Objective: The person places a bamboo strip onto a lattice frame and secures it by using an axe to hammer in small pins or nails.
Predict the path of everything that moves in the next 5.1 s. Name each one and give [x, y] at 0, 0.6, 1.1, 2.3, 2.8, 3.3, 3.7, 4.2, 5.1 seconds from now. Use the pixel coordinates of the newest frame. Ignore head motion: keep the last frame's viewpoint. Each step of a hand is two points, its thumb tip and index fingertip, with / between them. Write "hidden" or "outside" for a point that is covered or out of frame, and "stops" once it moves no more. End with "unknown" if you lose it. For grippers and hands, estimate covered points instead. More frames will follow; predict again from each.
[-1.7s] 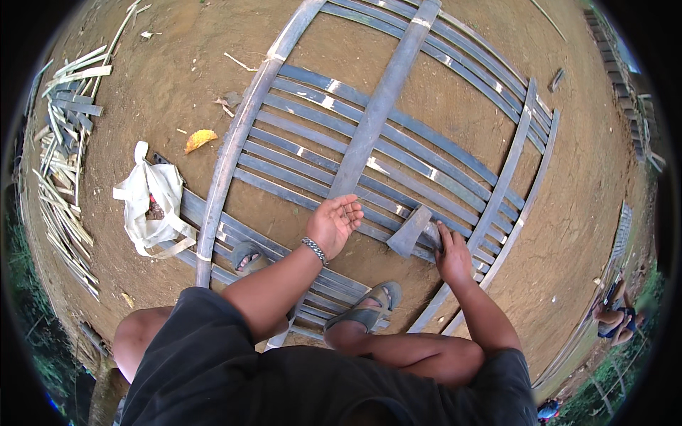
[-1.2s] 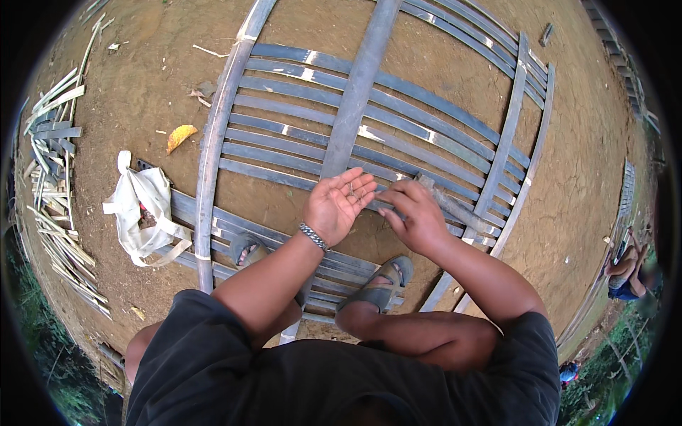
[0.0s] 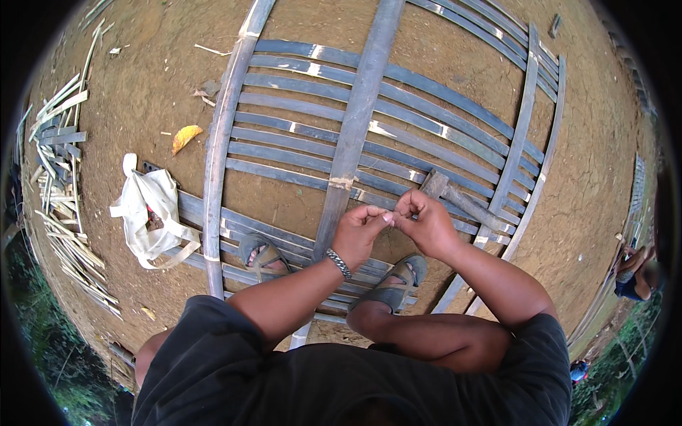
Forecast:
axe with wooden handle: [449, 194] [449, 194] [449, 194] [449, 194] [449, 194] [441, 192] [434, 202] [381, 156] [396, 166]
left hand: [388, 215]/[388, 213] [356, 145]/[354, 143] [347, 146]/[345, 145] [352, 150]/[351, 148] [354, 149]/[353, 145] [352, 150]/[352, 147] [354, 150]/[353, 146] [352, 151]/[352, 145] [344, 177]/[344, 174]
right hand: [390, 223]/[398, 214] [399, 230]/[404, 216] [406, 224]/[408, 206] [376, 156]/[375, 137] [383, 156]/[385, 129] [448, 217]/[459, 189] [438, 233]/[442, 207] [390, 190]/[394, 160] [398, 197]/[399, 165]

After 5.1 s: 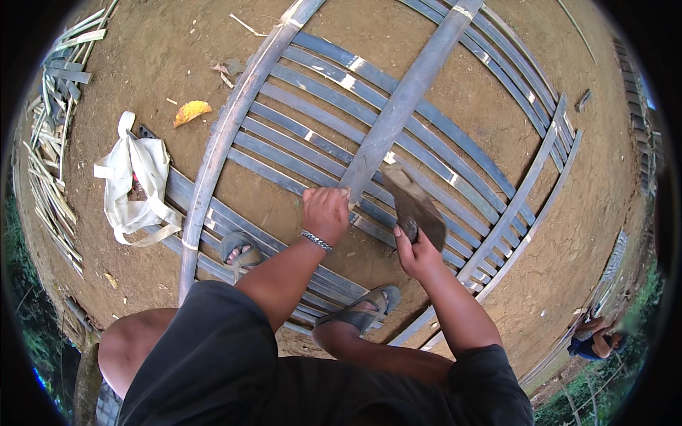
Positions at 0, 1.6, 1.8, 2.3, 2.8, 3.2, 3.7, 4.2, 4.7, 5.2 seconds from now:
axe with wooden handle: [412, 213] [406, 207] [403, 206] [404, 206] [391, 200] [411, 222] [388, 196] [394, 191] [422, 206] [430, 214]
left hand: [345, 196]/[346, 193] [363, 173]/[362, 172] [364, 170]/[363, 169] [364, 172]/[364, 172] [353, 184]/[354, 179] [347, 194]/[351, 193] stops
right hand: [395, 231]/[405, 201] [390, 236]/[405, 213] [387, 235]/[403, 210] [386, 225]/[399, 196] [389, 224]/[399, 195] [390, 229]/[401, 203] [390, 221]/[401, 199] [390, 218]/[397, 201] [396, 217]/[407, 193] [427, 238]/[439, 213]

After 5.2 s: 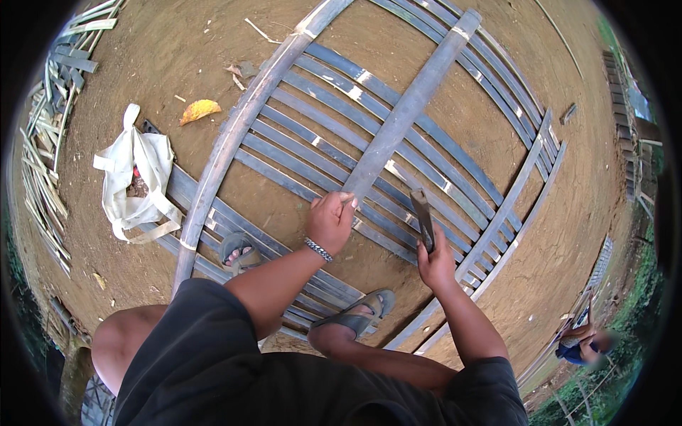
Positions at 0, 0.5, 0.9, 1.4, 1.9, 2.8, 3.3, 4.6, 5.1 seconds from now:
axe with wooden handle: [424, 219] [414, 223] [392, 205] [397, 208] [406, 214] [405, 209] [394, 209] [428, 201] [445, 212]
small nail: hidden hidden hidden hidden [380, 240] [355, 179] [352, 182] hidden hidden
left hand: [349, 200]/[350, 197] [343, 197]/[370, 196] [345, 205]/[370, 198] [344, 208]/[365, 204] [370, 247]/[376, 239] [351, 182]/[349, 181] [350, 185]/[348, 186] [339, 176]/[336, 173] [331, 164]/[327, 167]
right hand: [420, 243]/[432, 219] [380, 241]/[394, 229] [369, 228]/[385, 216] [366, 234]/[380, 222] [379, 241]/[387, 231] [374, 242]/[384, 230] [380, 241]/[390, 219] [419, 232]/[425, 207] [429, 249]/[437, 222]

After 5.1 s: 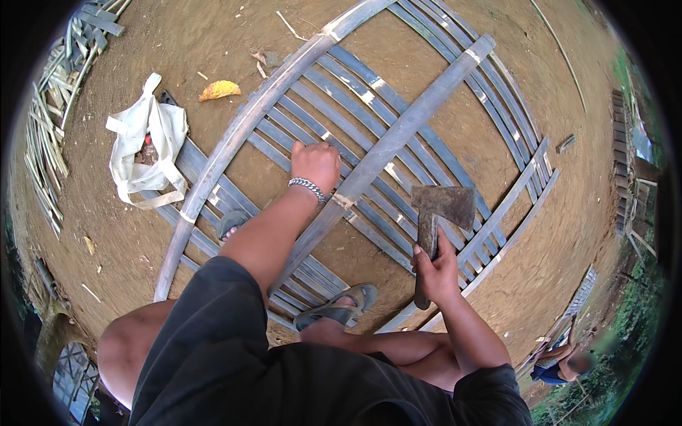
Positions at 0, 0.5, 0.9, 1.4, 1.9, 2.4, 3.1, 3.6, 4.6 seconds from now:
axe with wooden handle: [435, 216] [444, 221] [410, 186] [392, 182] [413, 189] [396, 208] [400, 205] [398, 204] [376, 192]
small nail: hidden hidden [372, 207] [363, 218] [352, 192] [357, 176] [355, 179] stops
left hand: [336, 159]/[331, 161] [325, 158]/[324, 161] [364, 206]/[367, 211] [360, 222]/[358, 220] [352, 194]/[349, 195] [354, 178]/[353, 181] [352, 182]/[350, 186] [351, 184]/[350, 188] [353, 186]/[351, 193]
right hand: [416, 248]/[427, 225] [422, 251]/[430, 232] [379, 211]/[393, 191] [366, 215]/[378, 195] [387, 219]/[397, 201] [374, 241]/[384, 222] [377, 239]/[386, 221] [376, 237]/[385, 218] [387, 214]/[384, 182]

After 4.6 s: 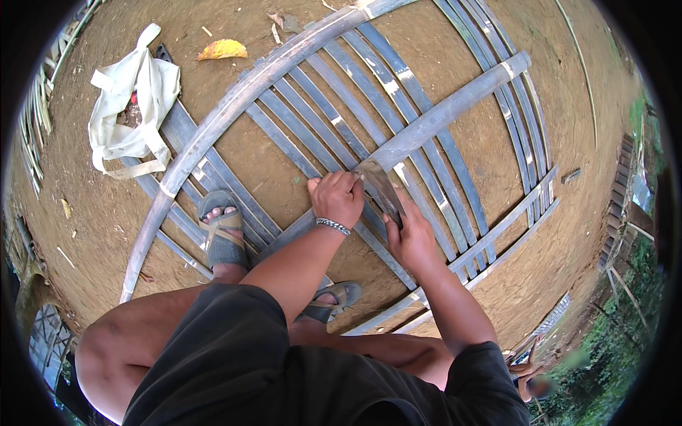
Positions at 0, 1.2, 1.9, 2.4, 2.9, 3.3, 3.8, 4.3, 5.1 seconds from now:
axe with wooden handle: [382, 192] [421, 214] [406, 199] [419, 173] [413, 180] [408, 186] [433, 218] [410, 316] [376, 260]
small nail: [361, 177] hidden hidden hidden hidden hidden [327, 41] [390, 124] [271, 147]
left hand: [356, 180]/[353, 187] [321, 196]/[316, 204] [326, 196]/[320, 208] [305, 165]/[302, 176] outside outside [327, 37]/[324, 42] [383, 120]/[390, 121] [270, 145]/[270, 146]
right hand: [389, 218]/[393, 184] [396, 232]/[405, 206] [393, 224]/[403, 199] [402, 195]/[421, 175] [394, 199]/[415, 181] [388, 199]/[409, 184] [407, 249]/[425, 231] [377, 335]/[391, 319] [350, 284]/[366, 267]

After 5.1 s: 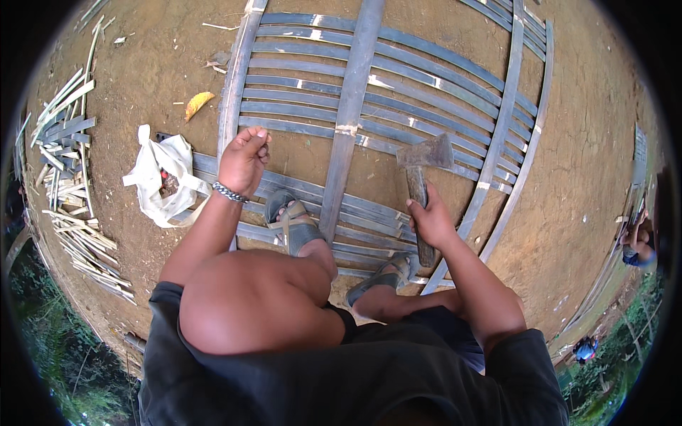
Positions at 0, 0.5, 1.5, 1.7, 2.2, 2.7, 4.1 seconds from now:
axe with wooden handle: [419, 168] [408, 160] [396, 167] [395, 163] [390, 159] [381, 133] [383, 102]
small nail: [265, 132] [333, 108] [347, 103] [348, 104] [350, 106] [353, 106] hidden
left hand: [263, 131]/[264, 132] [331, 107]/[331, 110] [344, 104]/[342, 104] [345, 106]/[343, 106] [346, 107]/[345, 106] [349, 107]/[348, 105] [355, 148]/[348, 147]
right hand: [408, 202]/[416, 181] [396, 199]/[404, 176] [379, 205]/[392, 182] [379, 203]/[392, 179] [374, 200]/[389, 177] [377, 168]/[389, 136] [375, 134]/[381, 96]

